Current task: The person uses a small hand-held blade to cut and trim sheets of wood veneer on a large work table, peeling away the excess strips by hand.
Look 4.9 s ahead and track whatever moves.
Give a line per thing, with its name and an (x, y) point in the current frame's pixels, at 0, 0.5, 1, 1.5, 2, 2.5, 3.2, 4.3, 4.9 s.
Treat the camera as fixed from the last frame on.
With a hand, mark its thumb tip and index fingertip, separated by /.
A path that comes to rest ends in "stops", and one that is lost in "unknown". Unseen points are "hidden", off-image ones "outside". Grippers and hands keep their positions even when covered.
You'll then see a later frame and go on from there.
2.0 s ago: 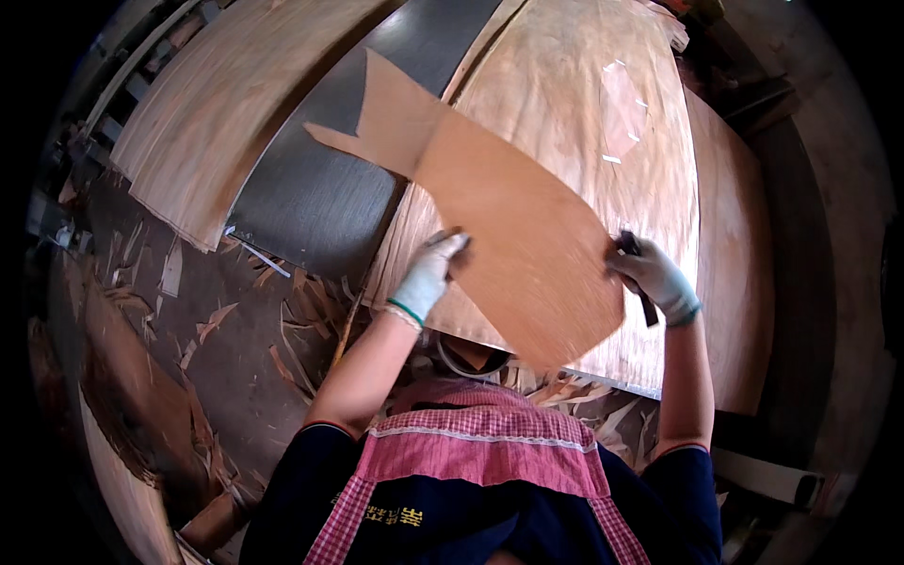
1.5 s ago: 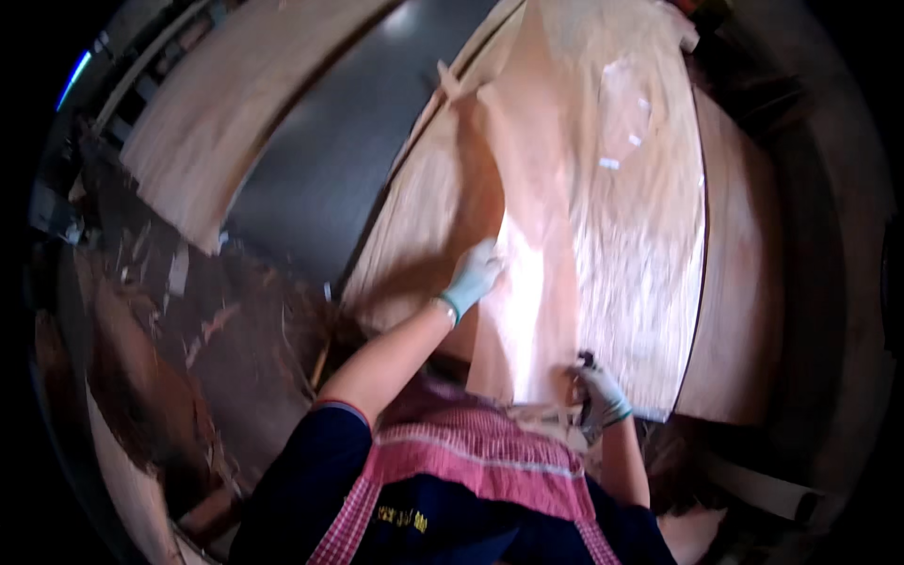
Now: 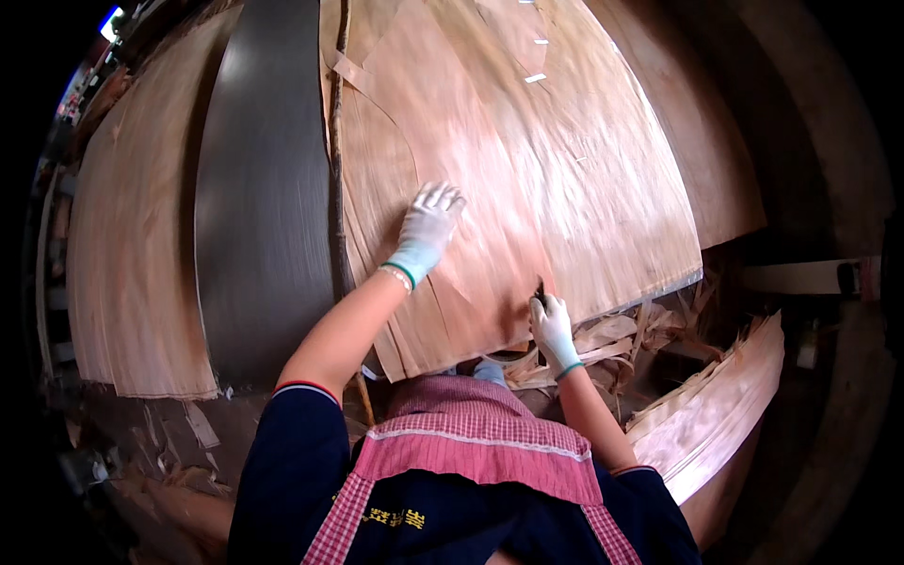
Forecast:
irregular reddish veneer piece: (463, 191) (448, 174) (448, 174) (448, 174) (448, 174) (432, 124) (454, 89) (752, 318) (670, 476)
small black hand blade: (541, 299) (449, 194) (549, 339) (475, 178) (511, 338) (560, 287) (737, 181) hidden outside
left hand: (442, 216)/(447, 191) (449, 168)/(458, 141) (456, 174)/(459, 150) (449, 174)/(461, 144) (497, 232)/(499, 205) (492, 230)/(493, 216) (498, 220)/(496, 206) (736, 426)/(761, 422) (674, 381)/(685, 373)
right hand: (535, 298)/(539, 302) (449, 168)/(457, 174) (543, 338)/(550, 331) (482, 192)/(488, 189) (508, 344)/(518, 340) (553, 294)/(561, 288) (639, 194)/(652, 147) (781, 475)/(780, 468) (711, 563)/outside

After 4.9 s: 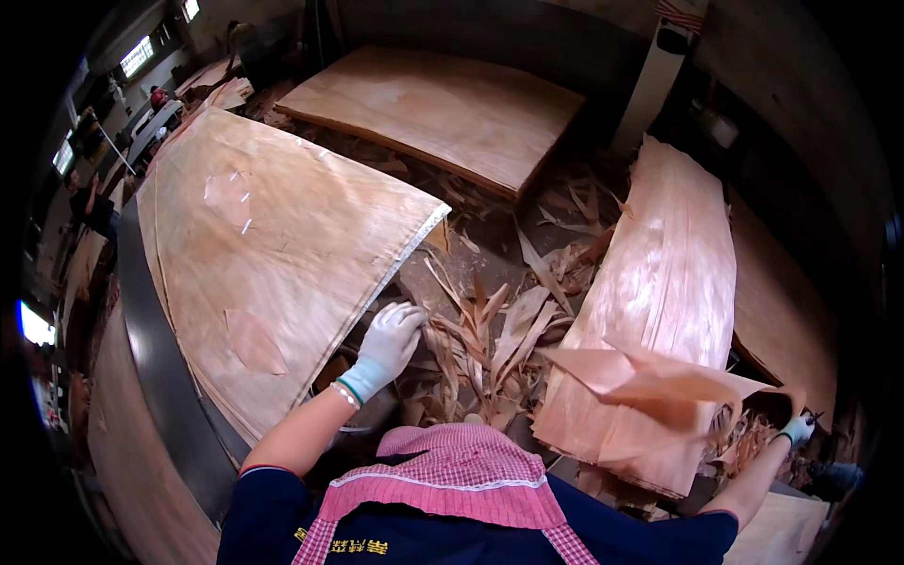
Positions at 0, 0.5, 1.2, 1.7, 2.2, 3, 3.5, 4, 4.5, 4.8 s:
irregular reddish veneer piece: (671, 384) (615, 376) hidden hidden hidden hidden hidden hidden hidden hidden
small black hand blade: (808, 418) (519, 391) (504, 251) (421, 103) (339, 150) (333, 323) (239, 316) (252, 318) (235, 295) (248, 291)
white tape strip: hidden (396, 242) (396, 242) (408, 128) (303, 171) (302, 360) (287, 328) (293, 342) (256, 321) (278, 325)
left hand: (419, 333)/(425, 317) (407, 342)/(406, 330) (356, 306)/(353, 301) (371, 262)/(369, 261) (270, 171)/(275, 166) (274, 379)/(269, 383) (281, 365)/(263, 389) (248, 354)/(238, 346) (249, 336)/(230, 341) (241, 327)/(235, 321)
right hand: (812, 410)/(811, 418) (524, 398)/(505, 393) (512, 262)/(511, 268) (404, 100)/(403, 106) (321, 173)/(307, 169) (318, 345)/(322, 345) (242, 328)/(246, 327) (247, 334)/(252, 334) (222, 308)/(229, 311) (235, 311)/(240, 311)

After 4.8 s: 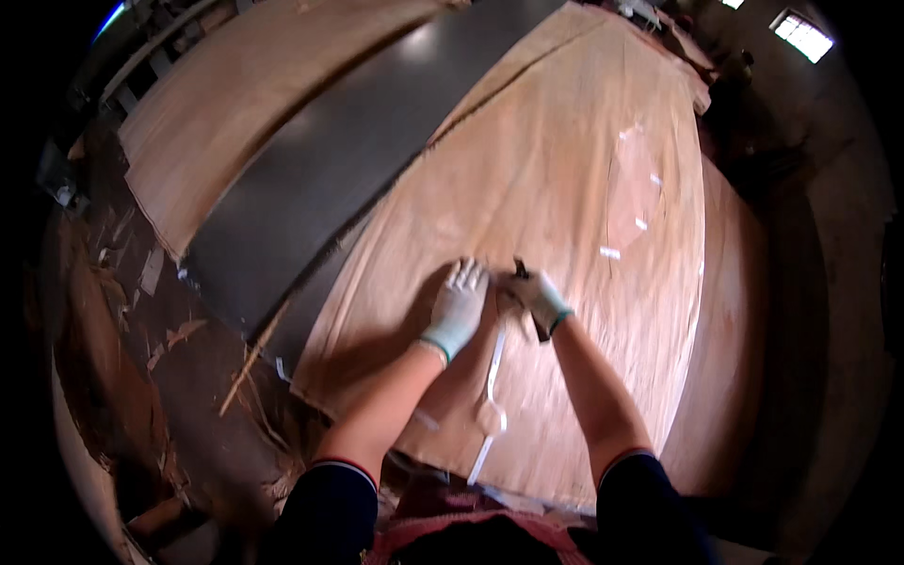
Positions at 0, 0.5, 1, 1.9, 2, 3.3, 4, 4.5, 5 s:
small black hand blade: (531, 297) (535, 296) (534, 298) (527, 284) (533, 286) (600, 400) (625, 516) (611, 508) (650, 499)
large pale veneer sheet: (558, 240) (558, 240) (558, 240) (558, 240) (558, 240) (558, 240) (564, 282) (535, 254) (562, 240)
leaf-shaped veneer patch: (470, 322) (470, 322) (470, 322) (470, 322) (470, 322) (470, 322) (470, 322) (441, 345) (458, 354)
white tape strip: (493, 381) (496, 381) (496, 382) (499, 386) (501, 390) (475, 437) hidden hidden hidden
long thin wooden stick: (367, 209) (367, 209) (367, 209) (367, 209) (367, 209) (367, 209) (526, 278) (659, 447) (659, 447)
left hand: (476, 289)/(483, 270) (491, 266)/(467, 238) (478, 282)/(481, 263) (488, 287)/(479, 250) (488, 289)/(480, 251) (423, 317)/(430, 296) (365, 443)/(360, 443) (306, 408)/(298, 397) (324, 350)/(308, 341)
right hand: (500, 278)/(500, 280) (514, 279)/(512, 281) (508, 279)/(508, 282) (510, 256)/(507, 265) (514, 258)/(509, 267) (616, 373)/(612, 376) (618, 510)/(619, 509) (604, 497)/(600, 498) (646, 490)/(643, 491)

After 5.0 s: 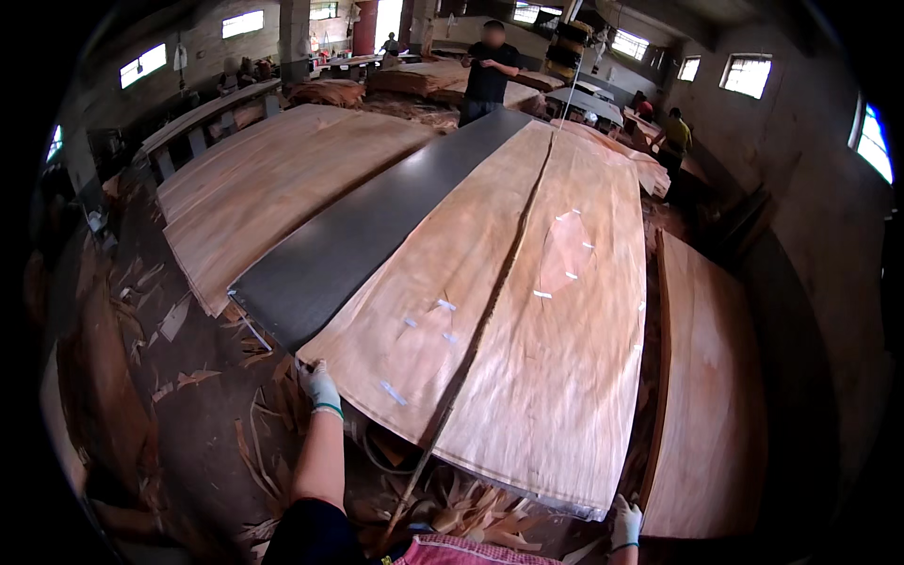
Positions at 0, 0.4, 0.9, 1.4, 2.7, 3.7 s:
small black hand blade: (630, 506) (502, 412) (572, 458) (559, 482) (562, 479) (565, 478)
large pale veneer sheet: (508, 297) (524, 287) (570, 296) (560, 326) (543, 327) (564, 289)
leaf-shaped veneer patch: (420, 347) (445, 346) (498, 366) (501, 376) stops
long thin wooden stick: (501, 280) (501, 280) (486, 313) stops
leaf-shaped pale veneer scrap: hidden (459, 364) (459, 364) (459, 364) (455, 351) (306, 417)
left hand: (328, 358)/(317, 352) (468, 411)/(471, 397) (438, 483)/(433, 490) (417, 414)/(408, 418) (450, 390)/(434, 378) (319, 447)/(315, 445)
right hand: (623, 497)/(622, 500) (493, 384)/(488, 389) (563, 437)/(563, 438) (552, 460)/(550, 463) stops

